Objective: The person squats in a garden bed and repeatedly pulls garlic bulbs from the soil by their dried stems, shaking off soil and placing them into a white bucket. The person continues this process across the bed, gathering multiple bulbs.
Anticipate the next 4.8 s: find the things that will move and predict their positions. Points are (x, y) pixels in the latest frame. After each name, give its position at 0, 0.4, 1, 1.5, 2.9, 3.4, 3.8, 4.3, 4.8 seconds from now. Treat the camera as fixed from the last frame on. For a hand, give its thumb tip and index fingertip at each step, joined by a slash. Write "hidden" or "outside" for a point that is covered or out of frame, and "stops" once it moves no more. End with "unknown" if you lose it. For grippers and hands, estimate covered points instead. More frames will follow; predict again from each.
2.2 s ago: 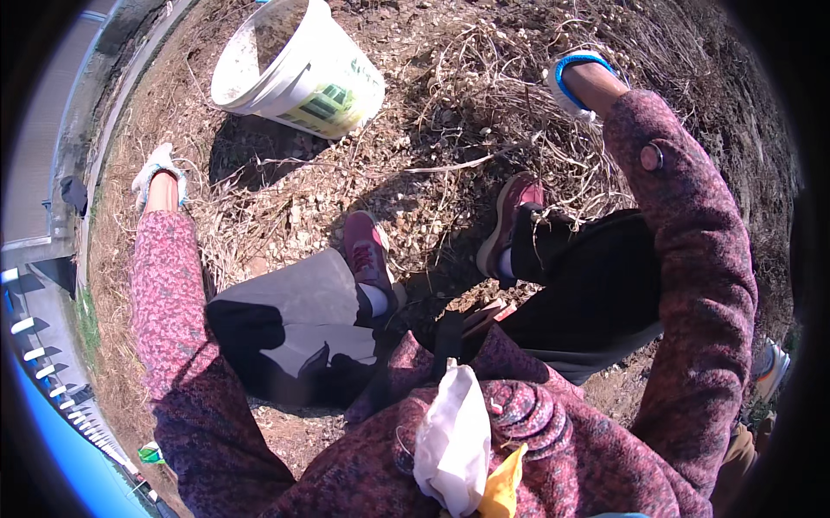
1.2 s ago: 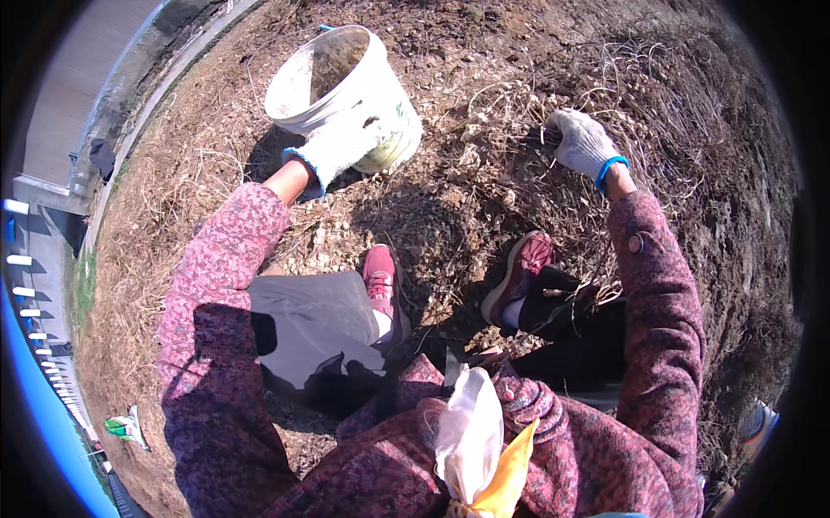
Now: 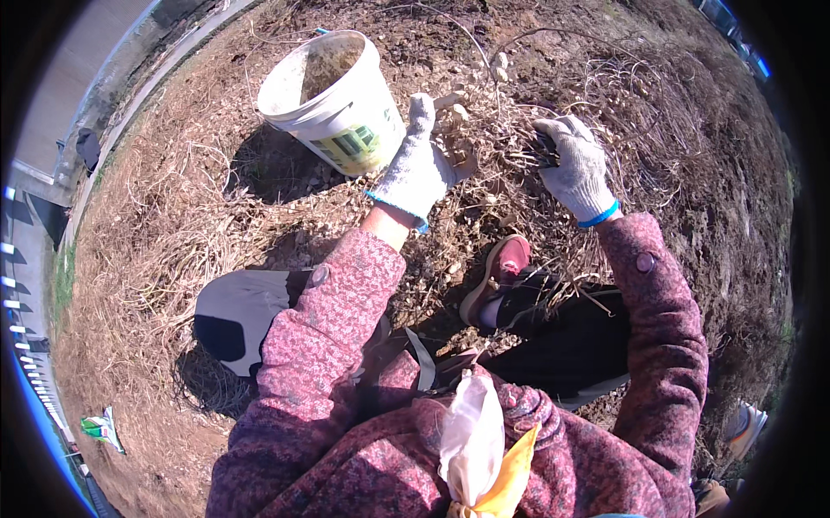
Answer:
bundle of dried plant stems with roots: (525, 145) (509, 158) (504, 166) (498, 169) (500, 174) (489, 175) (482, 173) (513, 158) (504, 167)
handful of small pale bulbs: hidden hidden hidden hidden hidden (436, 154) (422, 149) (376, 168) (417, 188)
left hand: (406, 97)/(454, 100) (434, 118)/(422, 117) (426, 128)/(443, 123) (435, 145)/(434, 131) (425, 150)/(430, 145) (430, 148)/(435, 145) (413, 146)/(412, 143) (370, 157)/(375, 152) (414, 154)/(422, 159)
right hand: (547, 159)/(538, 124) (533, 169)/(519, 135) (532, 173)/(515, 139) (531, 179)/(509, 140) (531, 177)/(512, 147) (527, 176)/(508, 150) (518, 175)/(502, 153) (541, 167)/(529, 134) (535, 173)/(519, 143)

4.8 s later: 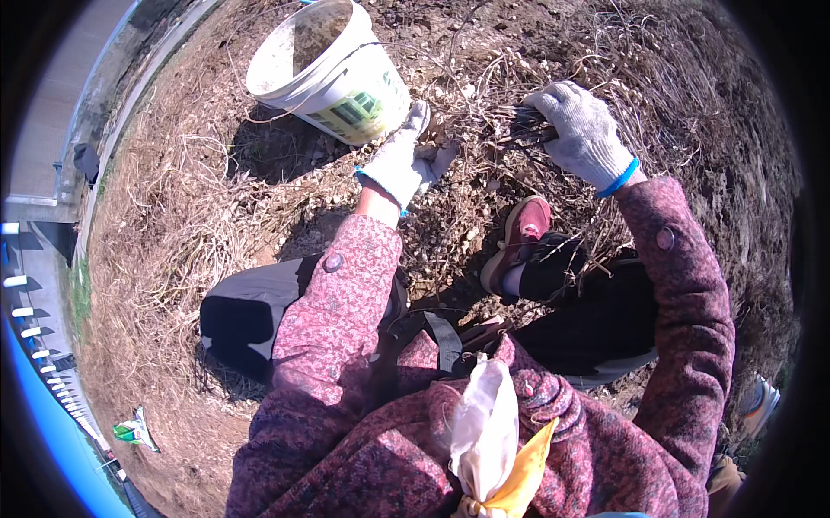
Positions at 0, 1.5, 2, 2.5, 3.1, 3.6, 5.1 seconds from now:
bundle of dried plant stems with roots: (519, 126) (551, 101) (515, 85) (482, 92) (479, 104) (483, 114) (516, 133)
handful of small pale bulbs: (425, 153) (303, 27) hidden hidden hidden hidden hidden
handful of small pale bulbs: hidden hidden hidden hidden (380, 80) (381, 114) (339, 149)
left hand: (418, 117)/(429, 122) outside/(300, 14) (325, 18)/(352, 28) (335, 32)/(360, 28) (378, 40)/(396, 28) (379, 77)/(387, 87) (368, 118)/(358, 129)
right hand: (552, 131)/(533, 98) (578, 112)/(569, 83) (511, 83)/(501, 61) (493, 98)/(493, 83) (485, 120)/(473, 103) (487, 128)/(469, 91) (514, 101)/(508, 102)

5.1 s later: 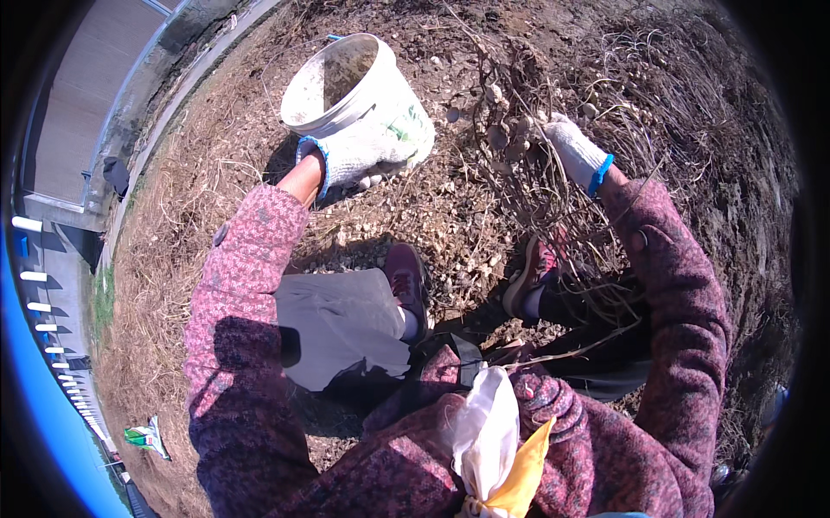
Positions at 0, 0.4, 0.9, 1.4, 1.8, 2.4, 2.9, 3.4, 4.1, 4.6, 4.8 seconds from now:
bundle of dried plant stems with roots: (532, 162) (516, 162) (505, 157) (505, 157) (501, 159) (501, 162) (508, 161) (550, 144) (526, 149) (516, 160) (515, 159)
handful of small pale bulbs: (370, 179) (423, 161) (425, 151) (425, 149) (426, 152) (422, 156) (377, 154) (342, 155) hidden hidden hidden
left hand: (396, 151)/(387, 161) (436, 122)/(439, 136) (429, 117)/(445, 130) (415, 116)/(425, 123) (414, 119)/(425, 119) (418, 121)/(430, 123) (407, 146)/(409, 140) (353, 120)/(349, 132) (377, 99)/(392, 89) (390, 132)/(409, 114) (395, 126)/(413, 109)
right hand: (529, 131)/(523, 133) (509, 137)/(504, 134) (496, 150)/(491, 140) (495, 151)/(489, 132) (493, 159)/(484, 143) (491, 161)/(479, 141) (504, 156)/(507, 155) (544, 129)/(534, 135) (534, 128)/(514, 133) (520, 147)/(509, 156) (518, 148)/(507, 153)

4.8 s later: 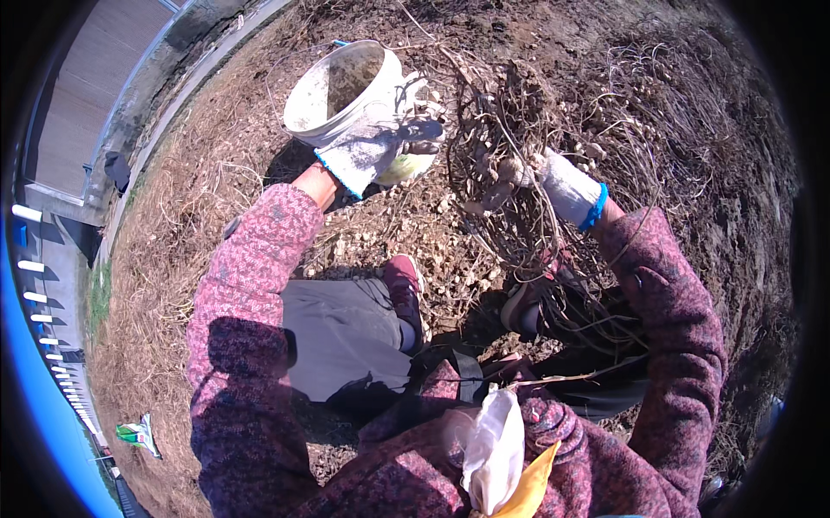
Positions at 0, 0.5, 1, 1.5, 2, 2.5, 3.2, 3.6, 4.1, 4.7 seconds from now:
bundle of dried plant stems with roots: (519, 175) (512, 179) (506, 179) (510, 177) (510, 176) (515, 183) (524, 174) (508, 140) (502, 127) (506, 121)
handful of small pale bulbs: hidden (426, 152) (426, 152) (408, 159) hidden hidden hidden (413, 186) (434, 199) (430, 168)
left hand: (399, 138)/(418, 121) (405, 133)/(426, 119) (403, 125)/(426, 117) (393, 116)/(423, 120) (373, 141)/(380, 130) (408, 130)/(421, 119) (355, 150)/(351, 152) (434, 168)/(439, 169) (450, 163)/(465, 181) (427, 138)/(436, 149)
right hand: (522, 164)/(511, 168) (521, 173)/(512, 172) (513, 172)/(505, 172) (514, 167)/(507, 168) (515, 177)/(514, 183) (522, 175)/(515, 172) (509, 164)/(502, 158) (514, 153)/(530, 136) (517, 136)/(534, 120) (509, 135)/(532, 125)

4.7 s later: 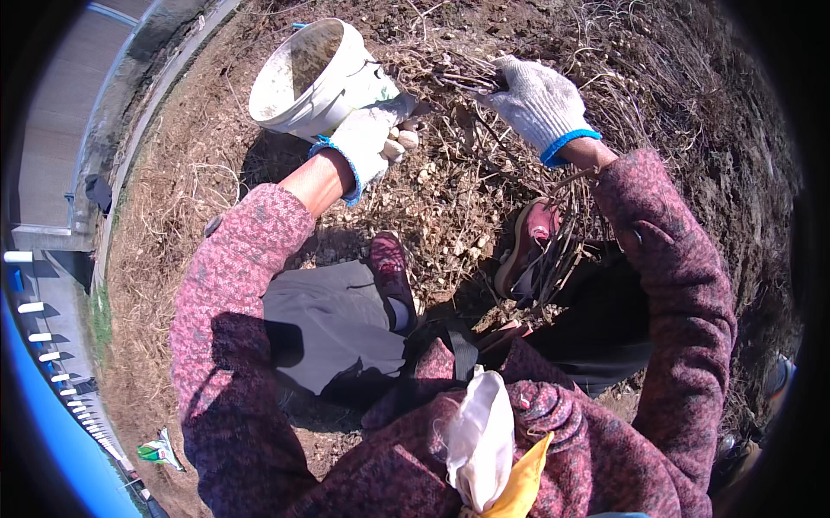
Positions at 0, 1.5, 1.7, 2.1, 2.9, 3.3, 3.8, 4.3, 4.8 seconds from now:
bundle of dried plant stems with roots: (477, 80) (491, 124) (489, 133) (484, 133) (513, 142) (551, 136) (558, 97) (512, 114) (500, 141)
handful of small pale bulbs: (402, 139) (428, 159) (428, 151) (429, 164) (440, 175) (380, 133) (333, 104) hidden hidden
left hand: (395, 107)/(406, 118) (439, 125)/(455, 123) (442, 118)/(452, 118) (438, 129)/(457, 137) (440, 143)/(459, 153) (456, 179)/(458, 185) (334, 73)/(345, 70) (329, 88)/(339, 80) (437, 115)/(434, 80)
right hand: (481, 94)/(506, 82) (472, 106)/(485, 95) (457, 109)/(464, 105) (464, 122)/(482, 117) (488, 110)/(464, 100) (513, 69)/(530, 80) (549, 69)/(542, 66) (520, 87)/(505, 85) (499, 107)/(496, 113)

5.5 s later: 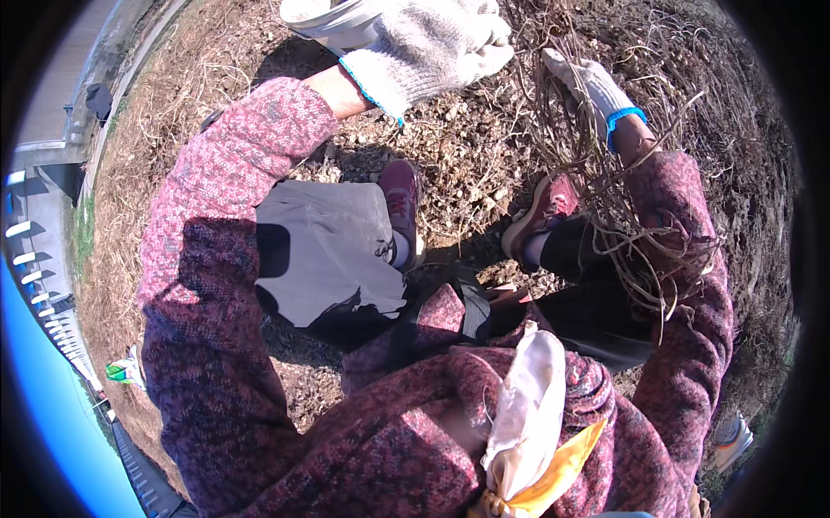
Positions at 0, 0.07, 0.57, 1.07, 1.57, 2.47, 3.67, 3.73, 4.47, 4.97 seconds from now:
bundle of dried plant stems with roots: (571, 117) (573, 114) (552, 130) (520, 26) (453, 37) (197, 169) hidden hidden hidden hidden
dried plant with bulb cluster: hidden hidden hidden hidden hidden (543, 122) (584, 107) (586, 111) (489, 99) (538, 92)
left hand: (496, 40)/(493, 28) (484, 35)/(479, 15) outside (440, 4)/(481, 16) (368, 10)/(381, 4) (147, 155)/(153, 165) (412, 71)/(411, 36) (444, 105)/(444, 57) (445, 62)/(448, 69) (477, 32)/(490, 40)
right hand: (562, 56)/(561, 87) (569, 58)/(567, 90) (526, 83)/(536, 94) (533, 52)/(552, 8) (523, 32)/(504, 11) (546, 165)/(572, 115) (629, 136)/(629, 132) (625, 142)/(627, 141) (550, 134)/(540, 57) (561, 118)/(562, 99)

